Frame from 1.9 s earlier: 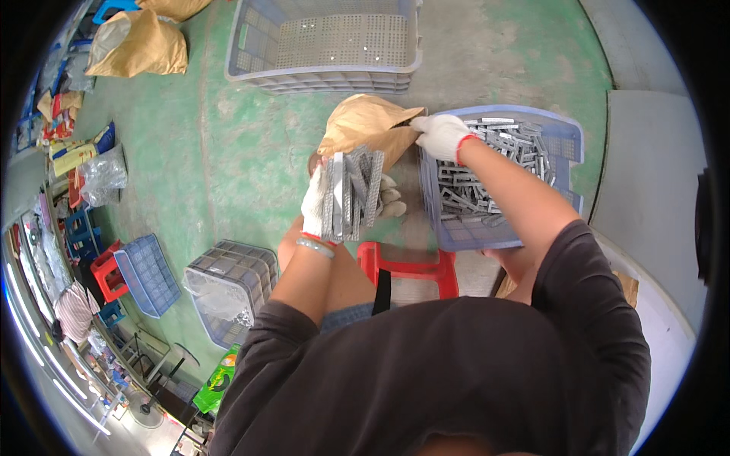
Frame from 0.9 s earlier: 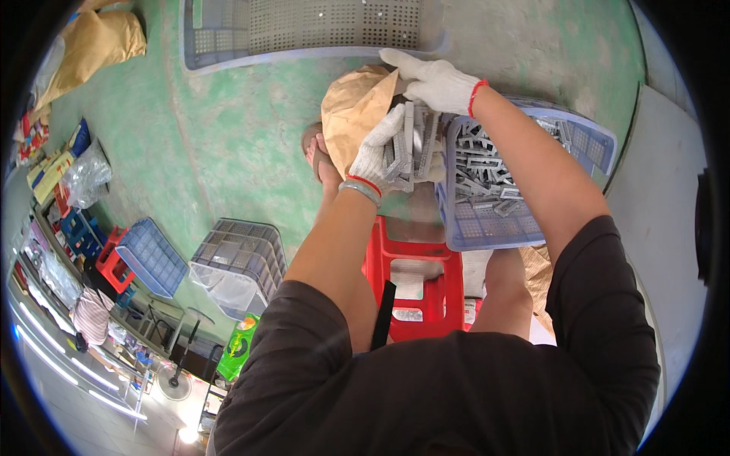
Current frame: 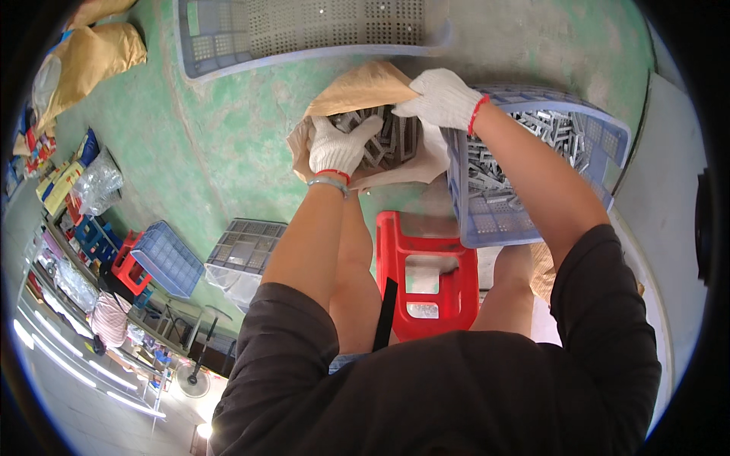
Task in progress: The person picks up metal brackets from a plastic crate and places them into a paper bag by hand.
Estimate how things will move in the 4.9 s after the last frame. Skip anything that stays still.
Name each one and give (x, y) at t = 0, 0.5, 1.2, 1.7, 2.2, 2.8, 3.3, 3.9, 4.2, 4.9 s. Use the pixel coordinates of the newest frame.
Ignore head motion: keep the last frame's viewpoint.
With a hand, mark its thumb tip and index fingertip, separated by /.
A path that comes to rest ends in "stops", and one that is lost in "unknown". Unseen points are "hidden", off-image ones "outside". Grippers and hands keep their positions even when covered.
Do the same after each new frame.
brown paper bag: (374, 123) (369, 118) (358, 133) (369, 129) (374, 130) (369, 148) (115, 312) (106, 358) (134, 352) (180, 349)
left hand: (380, 122)/(337, 109) (313, 141)/(240, 134) (312, 177)/(320, 161) (317, 168)/(315, 167) (321, 167)/(322, 160) (338, 210)/(339, 203) (170, 330)/(169, 322) (129, 340)/(129, 336) (153, 342)/(155, 341) (194, 339)/(196, 338)
right hand: (397, 116)/(422, 107) (421, 125)/(442, 90) (406, 148)/(411, 149) (410, 167)/(439, 156) (453, 180)/(450, 174) (428, 127)/(439, 127) (82, 275)/(92, 265) (87, 320)/(89, 319) (118, 319)/(122, 320) (169, 331)/(170, 328)

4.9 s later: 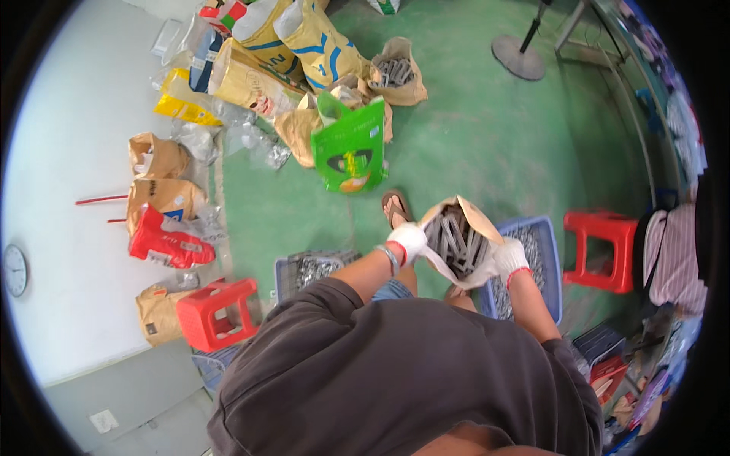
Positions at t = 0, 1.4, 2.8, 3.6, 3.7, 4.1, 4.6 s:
brown paper bag: (459, 241) (390, 92) (390, 92) hidden hidden hidden hidden
left hand: (415, 253)/(413, 251) (397, 130)/(403, 141) (289, 339)/(305, 341) (174, 255)/(184, 264) (179, 254)/(190, 264) (143, 213)/(151, 221) (137, 195)/(143, 202)
right hand: (488, 250)/(487, 249) (481, 118)/(483, 119) (275, 224)/(280, 219) (201, 189)/(206, 188) (192, 192)/(196, 191) (181, 174)/(186, 174) (166, 155)/(169, 155)

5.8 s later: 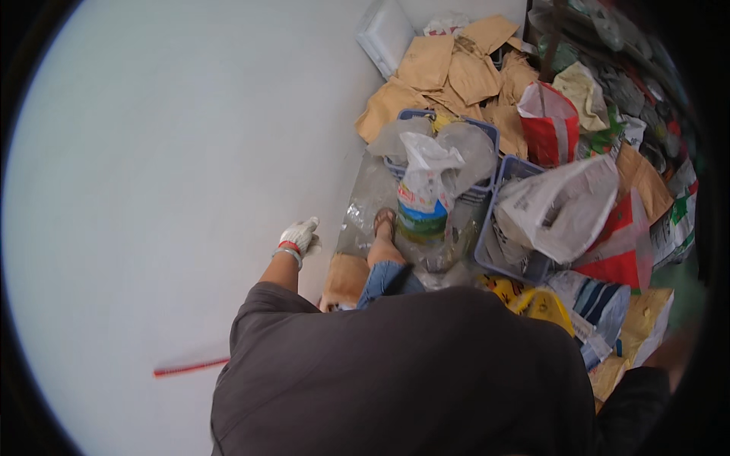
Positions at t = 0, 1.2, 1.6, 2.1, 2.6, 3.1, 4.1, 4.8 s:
brown paper bag: (384, 109) (393, 120) (377, 109) (449, 68) (635, 210) hidden outside outside
left hand: (315, 216)/(313, 225) (373, 135)/(372, 137) (379, 69)/(382, 69) outside/(447, 3) unknown
right hand: (594, 232)/(590, 220) (453, 277)/(454, 281) (485, 335)/(483, 334) (424, 421)/(423, 423) outside outside (395, 442)/(394, 437) outside

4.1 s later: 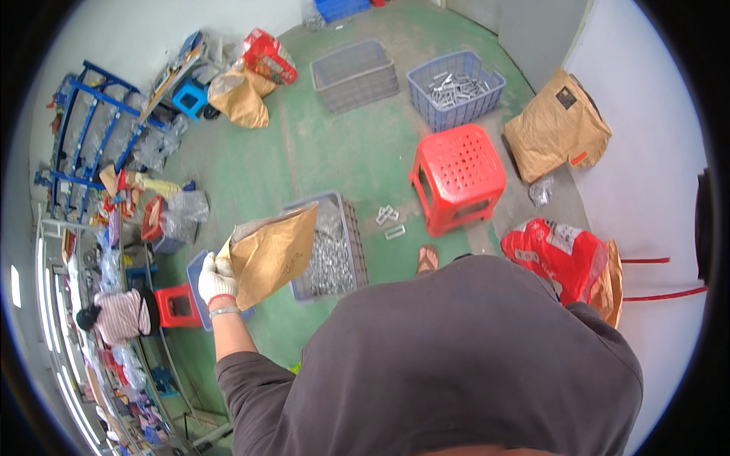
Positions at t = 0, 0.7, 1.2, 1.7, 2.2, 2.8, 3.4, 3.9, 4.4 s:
brown paper bag: (271, 253) (314, 108) (373, 77) (373, 57) (377, 87) (400, 106) (399, 131) (388, 125) (367, 137)
left hand: (205, 257)/(208, 255) (281, 79)/(284, 79) (328, 44)/(331, 46) (334, 14)/(339, 17) (377, 37)/(357, 55) (375, 84)/(372, 92) (398, 94)/(393, 102) (413, 89)/(398, 93) (386, 98)/(376, 105)
right hand: (550, 296)/(552, 298) (564, 256)/(563, 265) (430, 55)/(442, 52) (364, 25)/(373, 28) (378, 49)/(376, 54) (399, 73)/(399, 75) (433, 88)/(438, 96) (469, 117)/(460, 103) (470, 120)/(460, 112)

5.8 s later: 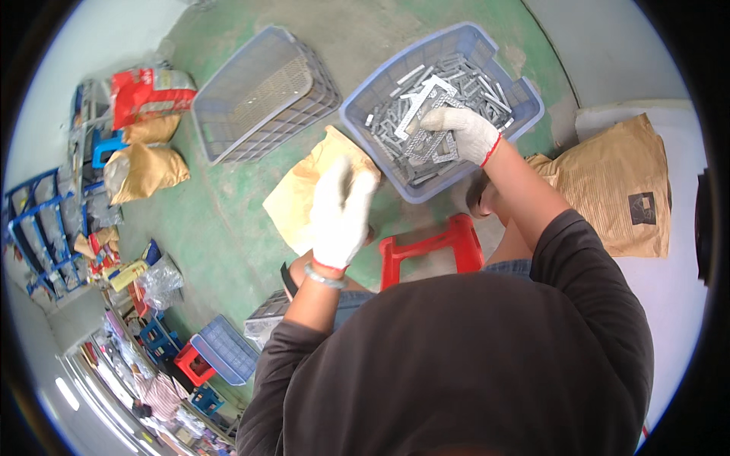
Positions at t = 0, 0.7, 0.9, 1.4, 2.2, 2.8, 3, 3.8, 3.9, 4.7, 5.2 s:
bunch of grey metal brackets: (427, 120) (380, 318) (387, 310) (412, 310) (382, 258) (349, 266) (331, 264) (324, 253) (319, 264) (362, 222) (402, 186)
left hand: (366, 184)/(344, 165) (380, 326)/(337, 309) (385, 324)/(347, 310) (353, 314)/(334, 308) (336, 246)/(361, 227) (310, 262)/(340, 225) (296, 264)/(320, 239) (313, 248)/(339, 225) (309, 252)/(333, 229) (323, 236)/(308, 208) (296, 238)/(285, 253)
right hand: (429, 122)/(412, 124) (528, 294)/(381, 327) (527, 266)/(391, 312) (549, 285)/(431, 301) (408, 246)/(369, 259) (389, 313)/(352, 267) (392, 290)/(366, 229) (380, 316)/(327, 224) (374, 330)/(315, 250) (346, 207)/(342, 197) (389, 170)/(390, 165)

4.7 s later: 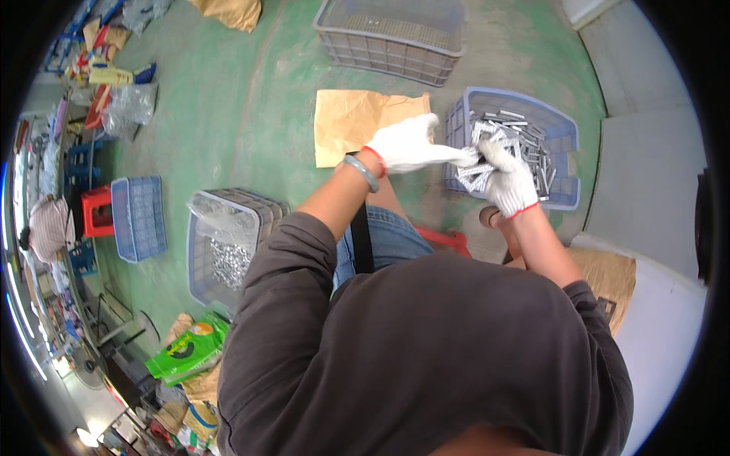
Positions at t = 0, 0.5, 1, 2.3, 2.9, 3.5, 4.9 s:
brown paper bag: (363, 125) (363, 125) (379, 107) (397, 99) (414, 98) (439, 82) (450, 111)
bunch of grey metal brackets: (484, 166) (479, 175) (449, 134) (373, 66) (442, 104) (458, 115) hidden
left hand: (462, 148)/(430, 123) (324, 149)/(297, 155) (370, 134)/(361, 135) (410, 120)/(416, 114) (423, 118)/(429, 117) (412, 106)/(432, 102) (430, 136)/(405, 113)
right hand: (488, 146)/(484, 138) (481, 156)/(477, 155) (447, 144)/(439, 127) (384, 82)/(367, 69) (453, 118)/(446, 105) (462, 89)/(460, 83) (473, 101)/(474, 93)

